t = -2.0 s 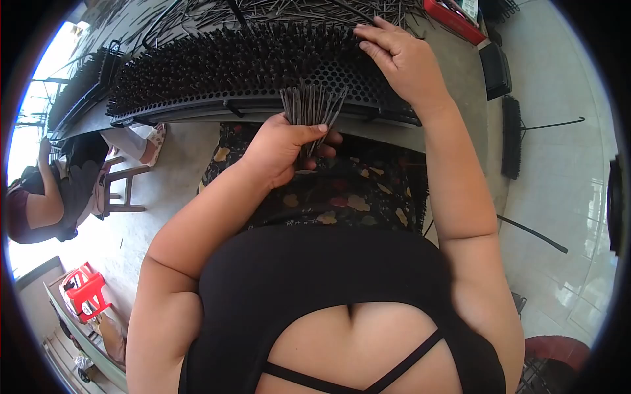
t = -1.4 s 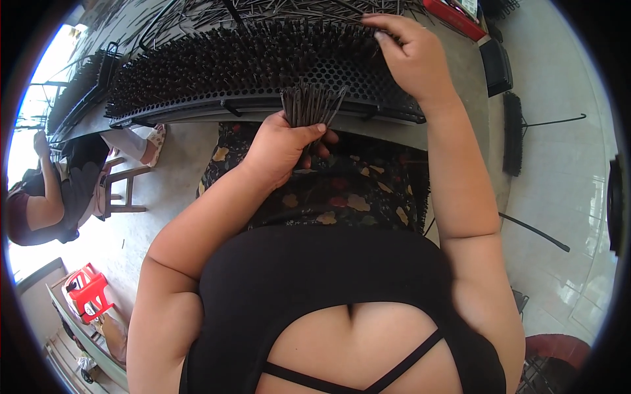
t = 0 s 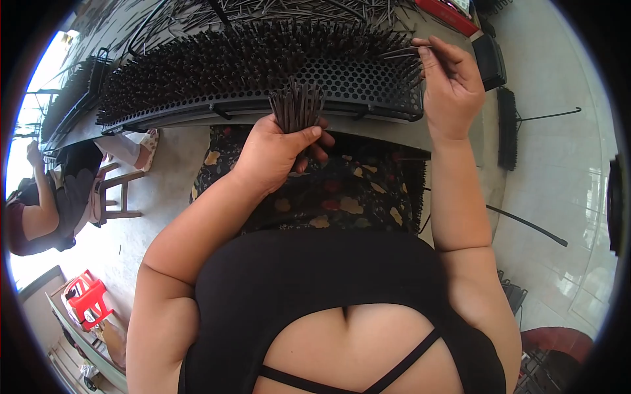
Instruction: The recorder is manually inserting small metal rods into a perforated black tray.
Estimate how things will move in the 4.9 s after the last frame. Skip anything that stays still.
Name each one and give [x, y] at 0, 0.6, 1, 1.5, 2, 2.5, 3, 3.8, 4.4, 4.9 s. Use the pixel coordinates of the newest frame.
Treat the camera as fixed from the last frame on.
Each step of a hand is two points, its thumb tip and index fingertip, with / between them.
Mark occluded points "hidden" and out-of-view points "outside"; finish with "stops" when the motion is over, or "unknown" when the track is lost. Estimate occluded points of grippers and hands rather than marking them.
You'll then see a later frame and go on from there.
left hand: [317, 128]/[321, 124] [317, 129]/[322, 126] [318, 130]/[323, 127] [324, 129]/[331, 124] [314, 121]/[318, 121] [309, 113]/[319, 118] [309, 113]/[322, 119] [306, 122]/[312, 121] [324, 129]/[330, 128] [322, 134]/[328, 130]
right hand: [424, 47]/[429, 38] [414, 50]/[417, 41] [390, 48]/[388, 39] [333, 104]/[332, 79] [433, 54]/[437, 47] [437, 55]/[440, 49] [435, 56]/[438, 52] [401, 48]/[398, 38] [371, 82]/[377, 70] [392, 65]/[399, 57]

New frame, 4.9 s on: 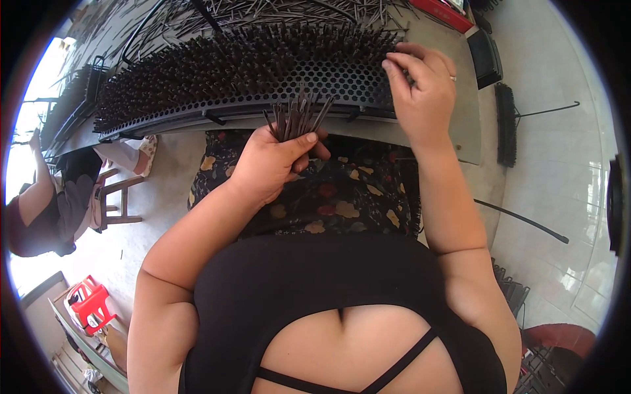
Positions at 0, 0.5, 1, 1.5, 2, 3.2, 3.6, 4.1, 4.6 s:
bundle of thin dark metal rods: [295, 122] [279, 118] [283, 116] [283, 114] [286, 115] [290, 120] [295, 123] [293, 119] [293, 126]
left hand: [315, 137]/[321, 134] [300, 132]/[305, 134] [304, 133]/[310, 136] [303, 127]/[311, 131] [307, 123]/[317, 122] [308, 130]/[317, 131] [311, 137]/[321, 139] [310, 133]/[319, 135] [316, 139]/[321, 136]
right hand: [385, 64]/[391, 56] [348, 42]/[353, 32] [328, 37]/[328, 24] [303, 47]/[292, 35] [318, 85]/[321, 64] [329, 73]/[332, 61] [346, 40]/[355, 20] [337, 43]/[336, 32] [318, 116]/[323, 90]

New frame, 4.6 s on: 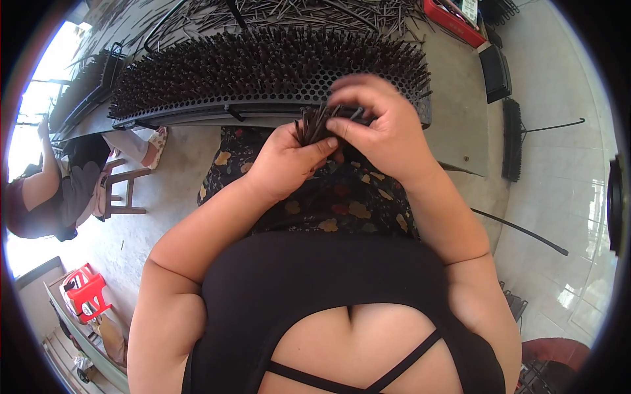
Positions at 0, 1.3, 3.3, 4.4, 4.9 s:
left hand: [334, 140]/[339, 138] [333, 144]/[334, 144] [334, 143]/[332, 143] [322, 128]/[331, 127] [328, 127]/[334, 130]
right hand: [338, 119]/[345, 94] [382, 66]/[389, 62] [367, 59]/[366, 50] [360, 80]/[358, 66] [402, 61]/[420, 52]

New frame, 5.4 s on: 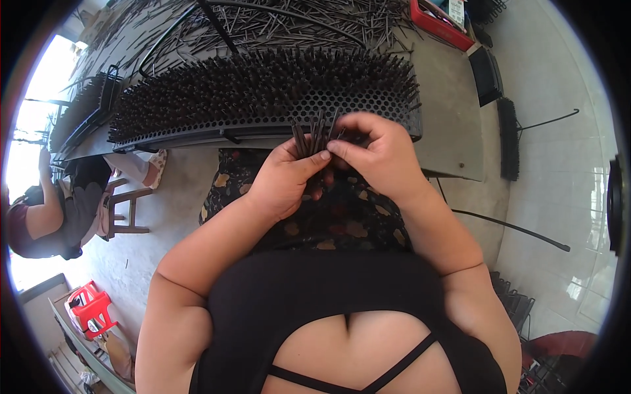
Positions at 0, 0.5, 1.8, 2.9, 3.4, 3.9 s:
left hand: [323, 151]/[333, 147] [322, 152]/[331, 154] [328, 159]/[337, 161] [329, 166]/[336, 166] [324, 165]/[331, 164] [326, 169]/[334, 168]
right hand: [340, 136]/[343, 123] [381, 74]/[392, 64] [416, 91]/[417, 86] [406, 83]/[405, 76] [404, 66]/[404, 54] [393, 75]/[385, 62]

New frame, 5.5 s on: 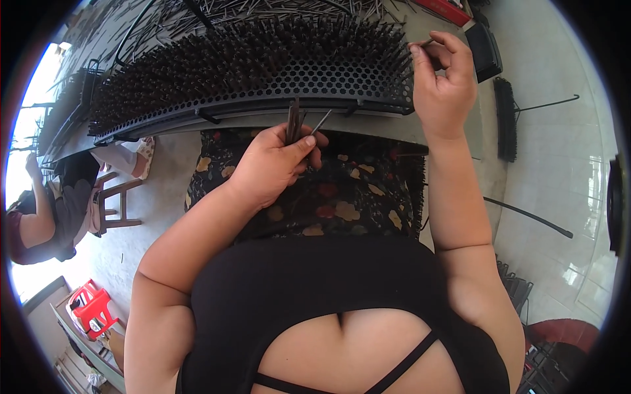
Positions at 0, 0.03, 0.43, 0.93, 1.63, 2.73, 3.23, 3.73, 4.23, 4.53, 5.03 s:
bundle of thin dark metal rods: [295, 126] [295, 126] [291, 124] [290, 122] [273, 112] [276, 111] [287, 114] [286, 121] hidden hidden hidden
left hand: [312, 140]/[323, 141] [312, 140]/[323, 141] [310, 136]/[318, 139] [308, 134]/[317, 137] [282, 122]/[292, 122] [284, 126]/[298, 123] [295, 130]/[311, 129] [290, 120]/[318, 127] [279, 106]/[318, 117] [310, 143]/[320, 130] [313, 150]/[321, 135]
right hand: [415, 46]/[433, 35] [416, 46]/[434, 36] [409, 45]/[423, 26] [404, 52]/[405, 47] [314, 29]/[318, 18] [311, 66]/[306, 54] [325, 40]/[326, 20] [311, 52]/[297, 38] [309, 137]/[294, 128] [376, 36]/[385, 24] [357, 52]/[362, 43]

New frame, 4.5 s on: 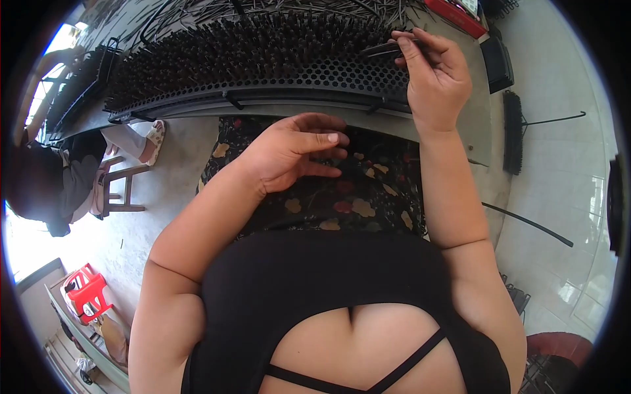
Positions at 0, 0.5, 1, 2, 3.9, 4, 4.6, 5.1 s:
handful of thin dark metal rods: hidden hidden hidden hidden hidden hidden [246, 2] outside
left hand: [335, 134]/[343, 124] [336, 142]/[342, 129] [334, 145]/[339, 130] [249, 183]/[244, 143] [257, 170]/[248, 133] [257, 170]/[248, 134] [257, 171]/[247, 138] [256, 168]/[247, 133]
right hand: [403, 40]/[411, 31] [385, 53]/[390, 46] [362, 48]/[363, 37] [400, 44]/outside [282, 22]/outside [279, 17]/outside [265, 8]/outside outside

